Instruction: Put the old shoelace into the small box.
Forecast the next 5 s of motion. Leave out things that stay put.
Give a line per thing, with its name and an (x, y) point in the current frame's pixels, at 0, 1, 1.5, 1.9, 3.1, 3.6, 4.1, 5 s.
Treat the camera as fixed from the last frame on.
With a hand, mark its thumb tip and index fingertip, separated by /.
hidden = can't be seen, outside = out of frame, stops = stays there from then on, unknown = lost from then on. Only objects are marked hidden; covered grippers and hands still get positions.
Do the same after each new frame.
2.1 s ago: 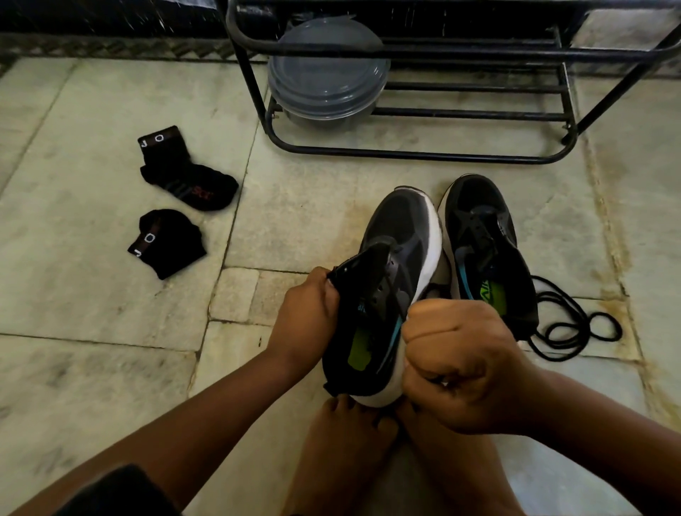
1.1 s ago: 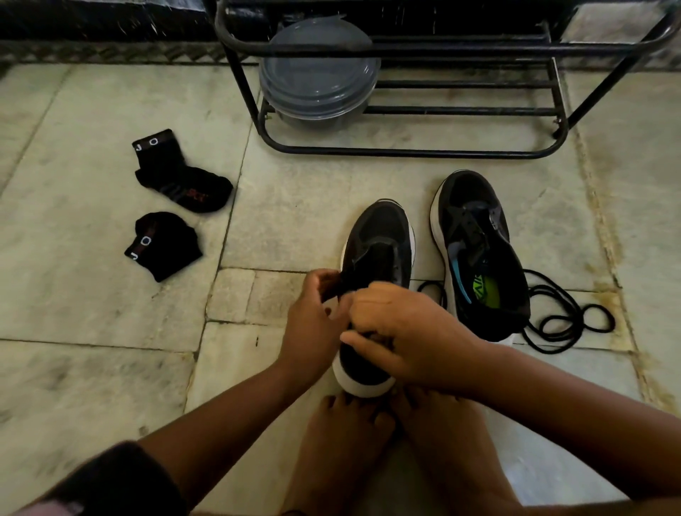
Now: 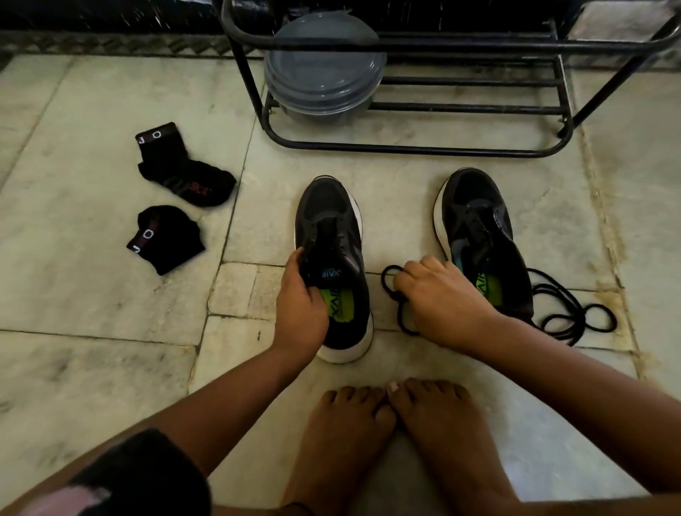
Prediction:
black sneaker (left foot): (332, 266) (333, 266) (367, 259) (377, 257) (383, 258) (393, 266) (387, 259) (387, 259)
black sneaker (right foot): (482, 250) (482, 250) (482, 250) (482, 250) (482, 250) (474, 265) (473, 256) (473, 256)
old black shoelace: (400, 298) (391, 313) (578, 254) (596, 280) (585, 300) (573, 288) stops
small white plastic box: hidden hidden outside outside outside outside outside (436, 10)
left hand: (307, 284)/(300, 245) (311, 283)/(305, 246) (345, 265)/(342, 230) (352, 262)/(349, 228) (363, 266)/(358, 232) (376, 291)/(371, 243) (468, 45)/(438, 2) (439, 4)/outside
right hand: (411, 296)/(395, 282) (407, 321)/(389, 313) (586, 256)/(585, 253) (605, 289)/(590, 285) (566, 285)/(571, 262) (500, 291)/(502, 233) (559, 48)/outside (464, 11)/outside

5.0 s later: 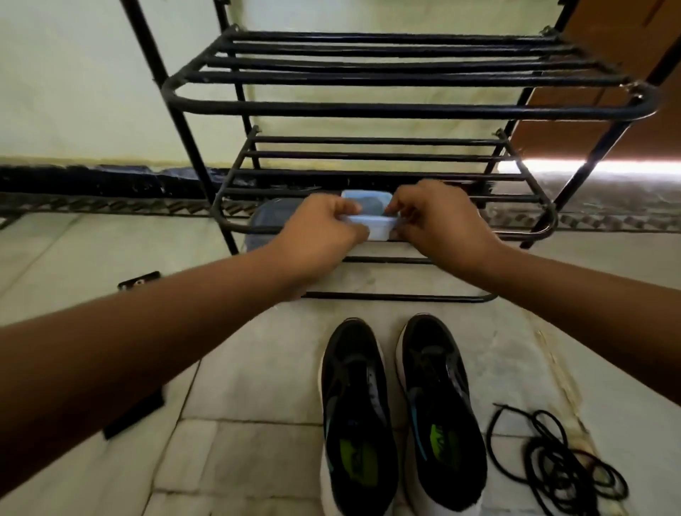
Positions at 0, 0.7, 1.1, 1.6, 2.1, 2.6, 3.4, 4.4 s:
small white plastic box: (370, 221) (251, 434) (281, 427) (274, 435) (266, 461) (249, 506) (250, 479) (250, 479)
translucent blue lid: (368, 205) (240, 434) (269, 436) (262, 441) (256, 465) (251, 481) (291, 421) (278, 427)
new black shoelace: hidden (243, 431) (279, 423) (271, 433) (263, 460) (245, 508) (243, 483) (165, 474)
left hand: (368, 229)/(372, 216) (213, 391)/(263, 390) outside outside outside outside (249, 480)/(243, 433) (163, 475)/(153, 469)
right hand: (390, 224)/(384, 206) (222, 511)/(230, 430) (226, 512)/(225, 449) (227, 509)/(218, 444) outside/(227, 461) (251, 498)/(254, 478) (310, 400)/(304, 406) (293, 407)/(287, 408)

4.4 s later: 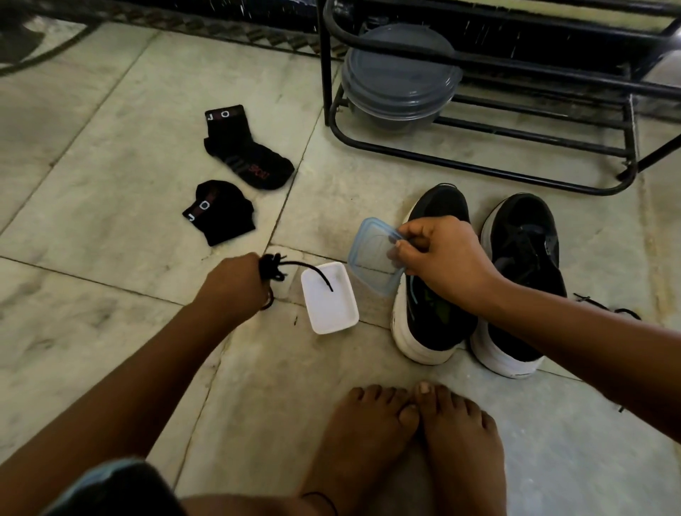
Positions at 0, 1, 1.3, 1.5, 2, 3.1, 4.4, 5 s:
small white plastic box: (330, 298) (330, 298) (330, 298) (330, 298) (338, 307) (342, 308) (558, 188) (618, 23)
translucent blue lid: (377, 255) (375, 258) (372, 258) (370, 253) (346, 285) (342, 305) (569, 179) (630, 7)
new black shoelace: (272, 272) (273, 310) (276, 313) (273, 306) stops
left hand: (265, 276)/(256, 272) (284, 267)/(298, 265) (259, 301)/(281, 306) (295, 279)/(298, 275) (323, 311)/(312, 287) (323, 307)/(322, 304) (600, 31)/(546, 113) (604, 32)/(581, 33)
right hand: (395, 240)/(387, 242) (393, 243)/(389, 250) (391, 245)/(385, 247) (389, 242)/(380, 242) (361, 302)/(347, 280) (362, 321)/(359, 282) (588, 89)/(600, 155) (635, 12)/(622, 30)

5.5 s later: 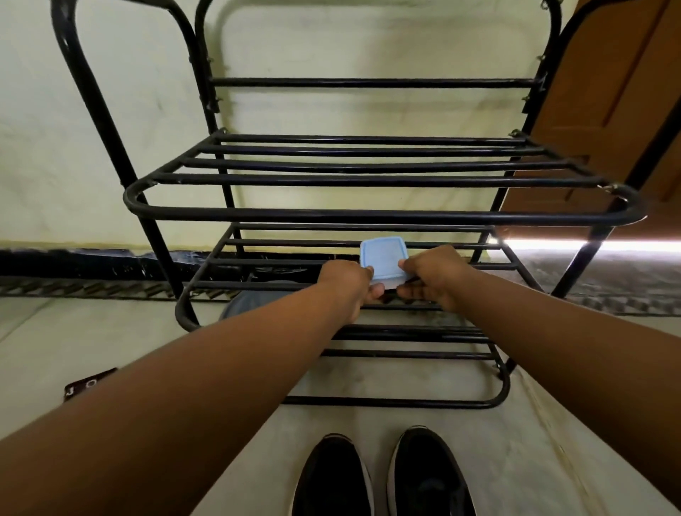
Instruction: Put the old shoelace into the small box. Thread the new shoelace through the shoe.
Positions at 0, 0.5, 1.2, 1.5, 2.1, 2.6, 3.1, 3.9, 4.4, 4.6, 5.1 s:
left hand: (372, 270)/(367, 268) (355, 273)/(355, 269) outside outside outside outside outside outside outside outside outside/(299, 514)
right hand: (397, 263)/(405, 269) (416, 267)/(414, 269) outside outside outside outside (178, 354)/(156, 386) (470, 448)/(481, 472) outside (512, 495)/(517, 515) outside

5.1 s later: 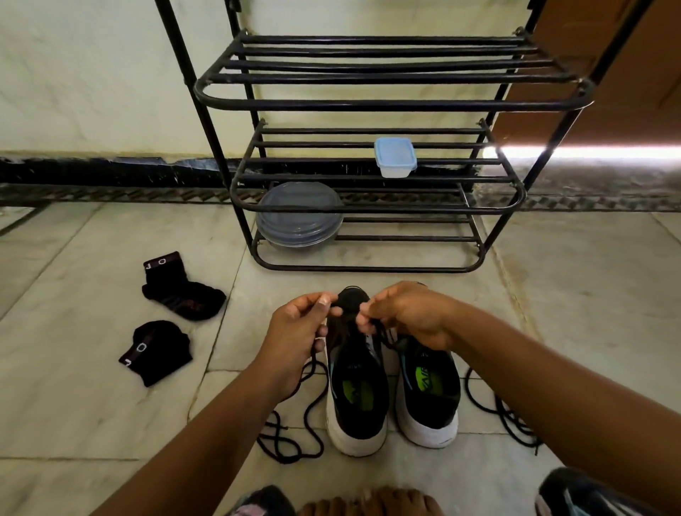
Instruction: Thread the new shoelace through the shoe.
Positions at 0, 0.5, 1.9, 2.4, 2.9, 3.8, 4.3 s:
new black shoelace: (303, 394) (303, 401) (308, 408) (308, 411) (307, 411) (294, 400) (301, 416)
left hand: (326, 299)/(339, 296) (328, 319)/(340, 318) (339, 331)/(342, 325) (337, 330)/(340, 322) (335, 332)/(342, 328) (294, 332)/(294, 321) (346, 345)/(352, 354)
right hand: (361, 308)/(355, 321) (356, 326)/(356, 332) (353, 330)/(350, 340) (351, 332)/(351, 343) (351, 333)/(352, 344) (379, 335)/(382, 349) (357, 345)/(353, 352)

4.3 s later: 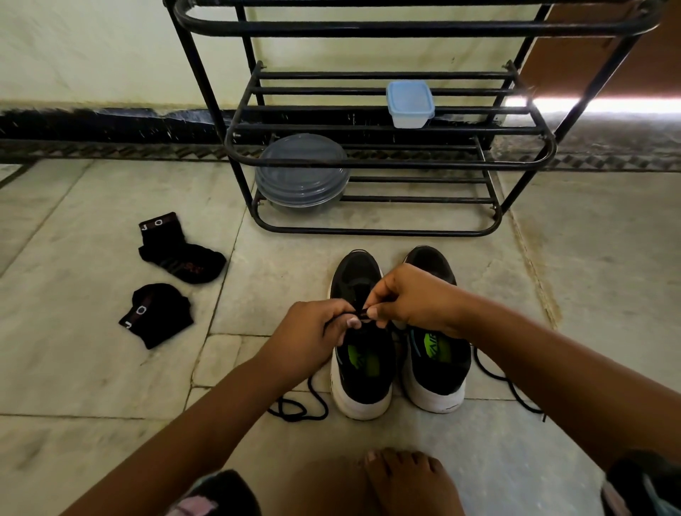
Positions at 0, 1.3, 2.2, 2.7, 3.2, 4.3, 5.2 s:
black sneaker (right foot): (434, 332) (434, 332) (423, 336) (427, 353) (427, 353) (427, 353) (424, 348)
new black shoelace: (305, 383) (294, 368) (287, 356) (347, 290) (358, 286) (385, 326) (387, 295)
left hand: (353, 310)/(359, 319) (309, 276)/(313, 305) (277, 360)/(289, 376) (353, 280)/(366, 273) (359, 276)/(376, 271) (398, 332)/(402, 328) (405, 295)/(405, 294)
right hand: (364, 310)/(360, 317) (396, 279)/(409, 299) (440, 336)/(431, 299) (391, 317)/(388, 291) (370, 326)/(363, 325) (393, 330)/(393, 343) (409, 331)/(415, 319)

